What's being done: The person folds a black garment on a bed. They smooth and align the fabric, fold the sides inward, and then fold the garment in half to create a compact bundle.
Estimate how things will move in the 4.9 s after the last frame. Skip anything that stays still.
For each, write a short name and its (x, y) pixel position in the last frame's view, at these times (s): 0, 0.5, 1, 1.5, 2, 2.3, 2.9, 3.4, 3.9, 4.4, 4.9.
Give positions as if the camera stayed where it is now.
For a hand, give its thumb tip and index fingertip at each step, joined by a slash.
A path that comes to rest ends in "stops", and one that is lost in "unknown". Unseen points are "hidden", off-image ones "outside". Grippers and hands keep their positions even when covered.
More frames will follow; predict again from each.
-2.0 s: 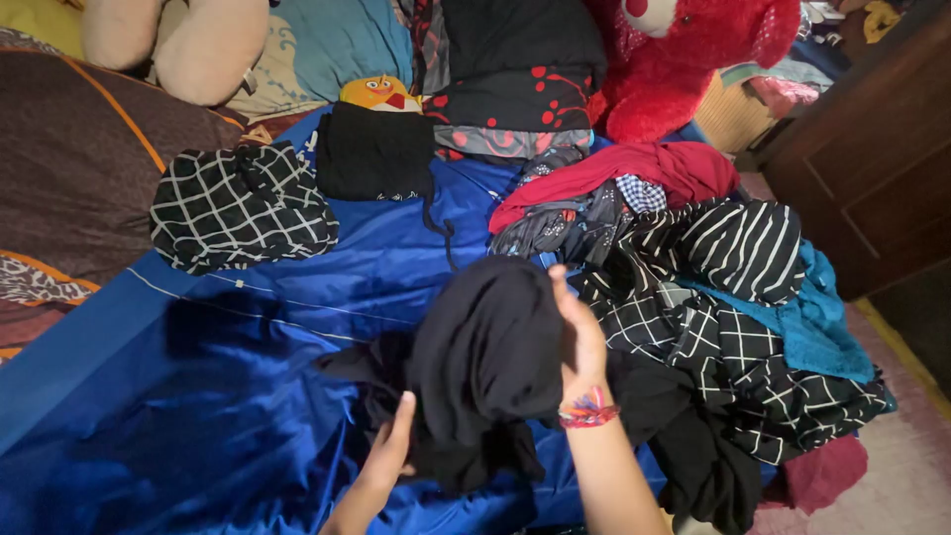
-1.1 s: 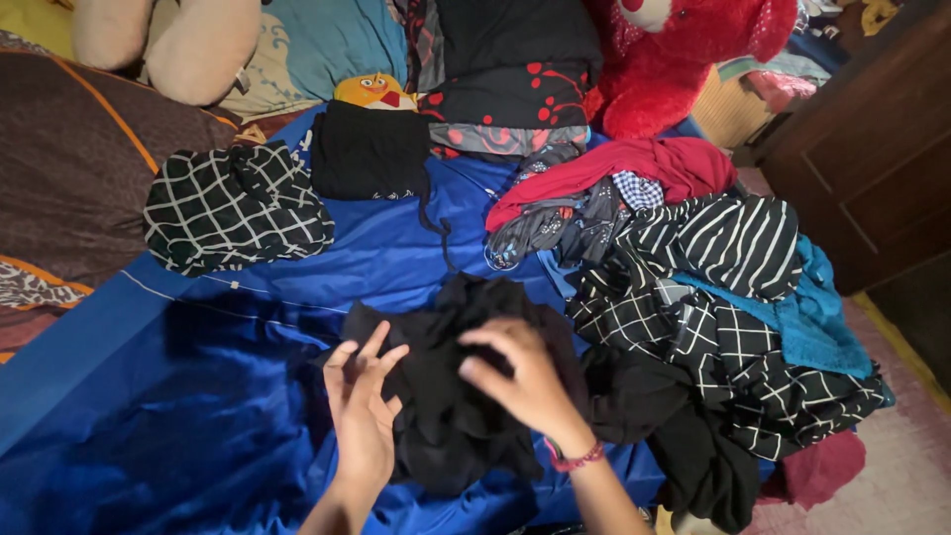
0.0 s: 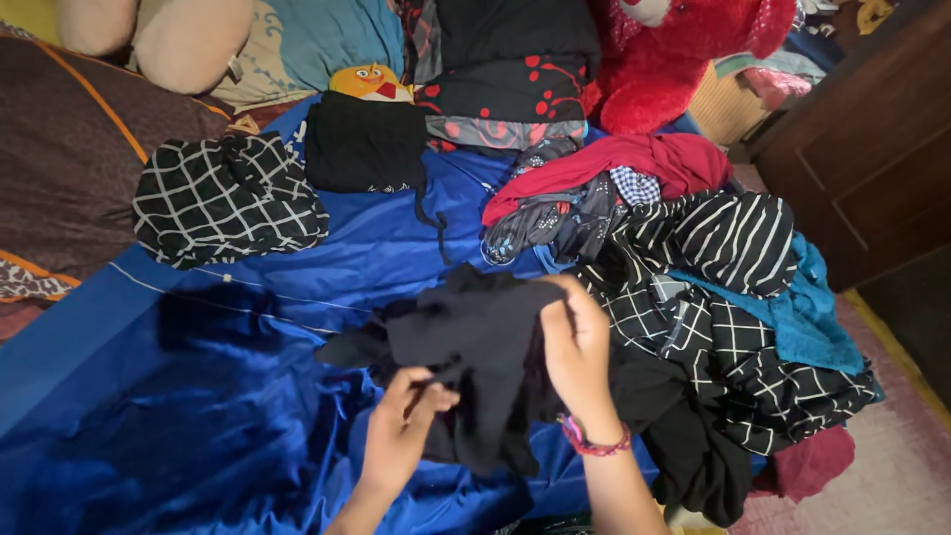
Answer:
black garment: (468, 364) (482, 346) (445, 377) (442, 368) (442, 378) (443, 373) (453, 377) (454, 378) (455, 386) (443, 385) (444, 379)
left hand: (439, 389)/(435, 383) (399, 385)/(410, 380) (410, 408)/(369, 353) (462, 411)/(464, 368) (446, 431)/(424, 387) (453, 467)/(424, 378) (467, 429)/(475, 406) (449, 397)/(450, 358) (447, 398)/(447, 387) (424, 360)/(407, 377) (407, 364)/(419, 369)
right hand: (552, 300)/(532, 291) (658, 268)/(642, 253) (504, 344)/(494, 347) (485, 397)/(496, 323) (520, 344)/(538, 301) (473, 378)/(469, 371) (531, 366)/(525, 346) (524, 339)/(526, 337) (548, 325)/(543, 315) (504, 366)/(505, 345) (542, 337)/(533, 337)

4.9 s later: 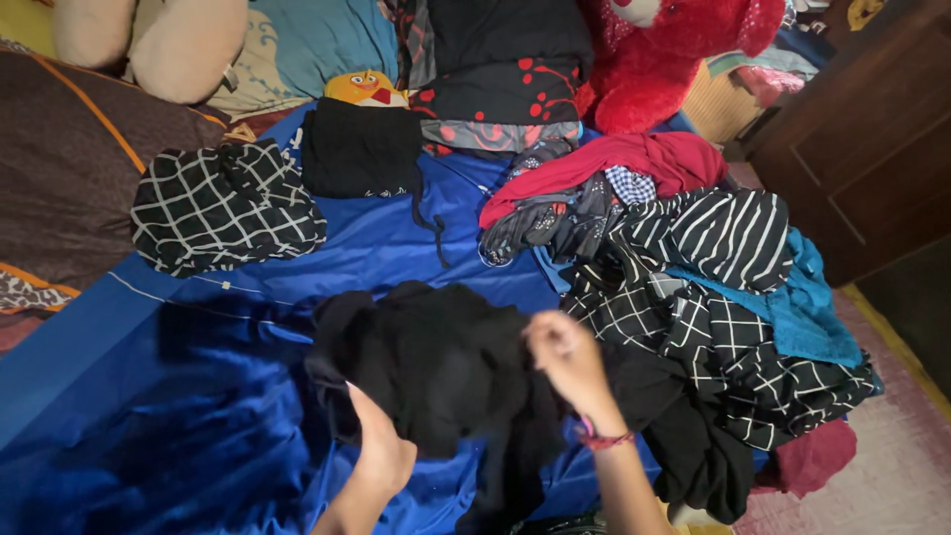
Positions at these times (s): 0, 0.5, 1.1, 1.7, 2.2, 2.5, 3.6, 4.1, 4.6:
black garment: (438, 379) (440, 381) (477, 366) (432, 384) (437, 389) (437, 388) (470, 363) (465, 378) (476, 372)
left hand: (401, 365)/(414, 371) (389, 372)/(420, 362) (362, 407)/(360, 372) (373, 386)/(373, 378) (422, 411)/(419, 350) (452, 427)/(439, 397) (435, 387)/(419, 351) (368, 386)/(376, 355) (427, 400)/(432, 350)
right hand: (535, 335)/(526, 335) (462, 420)/(459, 375) (656, 271)/(653, 275) (453, 409)/(460, 325) (487, 350)/(473, 336) (484, 347)/(468, 344) (549, 302)/(546, 282) (527, 342)/(525, 292) (468, 355)/(459, 362)

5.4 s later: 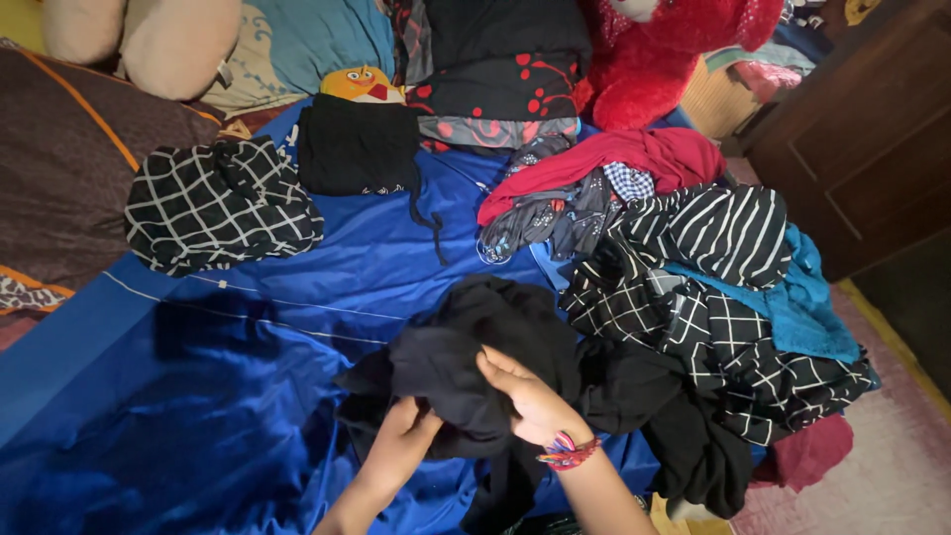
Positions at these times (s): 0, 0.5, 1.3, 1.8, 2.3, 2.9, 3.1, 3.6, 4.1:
left hand: (446, 403)/(450, 383) (397, 388)/(389, 385) (325, 384)/(319, 370) (339, 390)/(320, 344) (388, 393)/(372, 351) (440, 418)/(429, 365) (436, 442)/(426, 375) (393, 406)/(397, 386) (303, 384)/(257, 383)
right hand: (481, 363)/(460, 347) (518, 341)/(493, 339) (511, 341)/(493, 321) (532, 324)/(517, 289) (484, 327)/(478, 311) (463, 345)/(457, 328) (447, 355)/(442, 363) (447, 422)/(435, 337) (596, 286)/(593, 265)

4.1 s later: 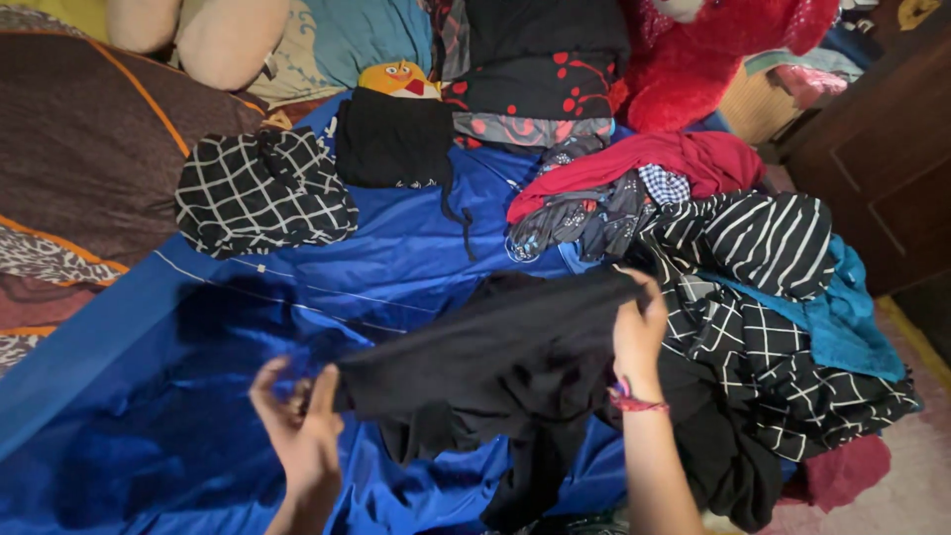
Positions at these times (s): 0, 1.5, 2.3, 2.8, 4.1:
black garment: (490, 364) (441, 378) (451, 373) (462, 376) (433, 390)
left hand: (329, 371)/(285, 366) (494, 427)/(463, 379) (420, 374)/(426, 350) (448, 376)/(400, 320) (424, 435)/(438, 417)
right hand: (623, 295)/(621, 273) (498, 366)/(493, 321) (539, 365)/(531, 345) (605, 313)/(602, 295) (527, 369)/(518, 315)

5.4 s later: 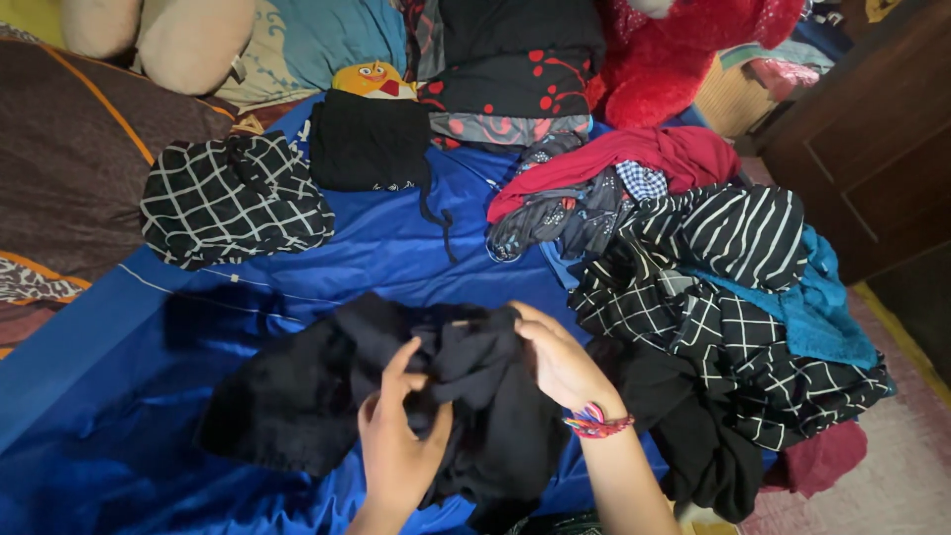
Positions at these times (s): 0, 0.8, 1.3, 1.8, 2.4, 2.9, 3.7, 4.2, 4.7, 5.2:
black garment: (416, 394) (454, 378) (457, 384) (422, 393) (419, 378) (422, 381) (419, 379) (428, 387) stops
left hand: (445, 408)/(416, 345) (497, 453)/(503, 389) (442, 411)/(435, 377) (427, 383)/(453, 362) (411, 414)/(411, 369) (443, 445)/(443, 411) (397, 440)/(403, 418) (452, 389)/(448, 354) (466, 399)/(454, 361) (441, 387)/(381, 334)
right hand: (512, 326)/(505, 323) (589, 277)/(553, 249) (579, 280)/(572, 262) (443, 413)/(448, 322) (467, 371)/(471, 359) (551, 351)/(552, 356) (501, 357)/(487, 354) (524, 324)/(512, 324) (557, 322)/(550, 323) (487, 393)/(482, 425)

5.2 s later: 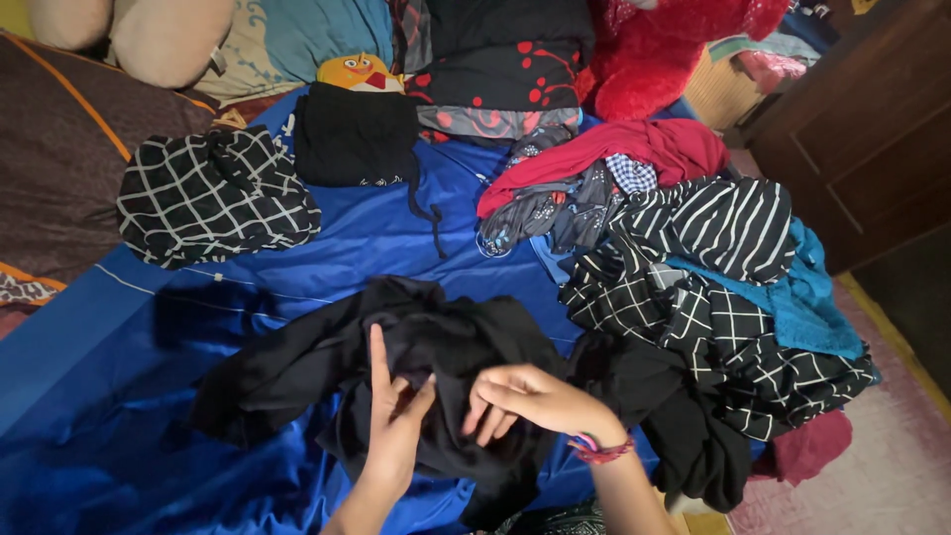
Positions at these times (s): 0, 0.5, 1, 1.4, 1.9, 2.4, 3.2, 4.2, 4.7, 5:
black garment: (423, 383) (420, 385) (414, 384) (415, 386) (426, 373) (416, 375) (409, 380) stops
left hand: (433, 383)/(373, 331) (421, 379)/(411, 332) (451, 385)/(447, 374) (426, 384)/(427, 345) (395, 393)/(408, 351) (457, 384)/(458, 355) (416, 383)/(391, 390) (390, 401)/(391, 382) (440, 388)/(456, 384) (455, 406)/(431, 364)
right hand: (479, 388)/(475, 420) (529, 402)/(510, 391) (473, 361)/(455, 312) (489, 404)/(494, 401) (503, 381)/(494, 357) (483, 363)/(472, 345) (480, 364)/(476, 388) (479, 357)/(477, 363) (466, 343)/(464, 363) (491, 330)/(486, 333)

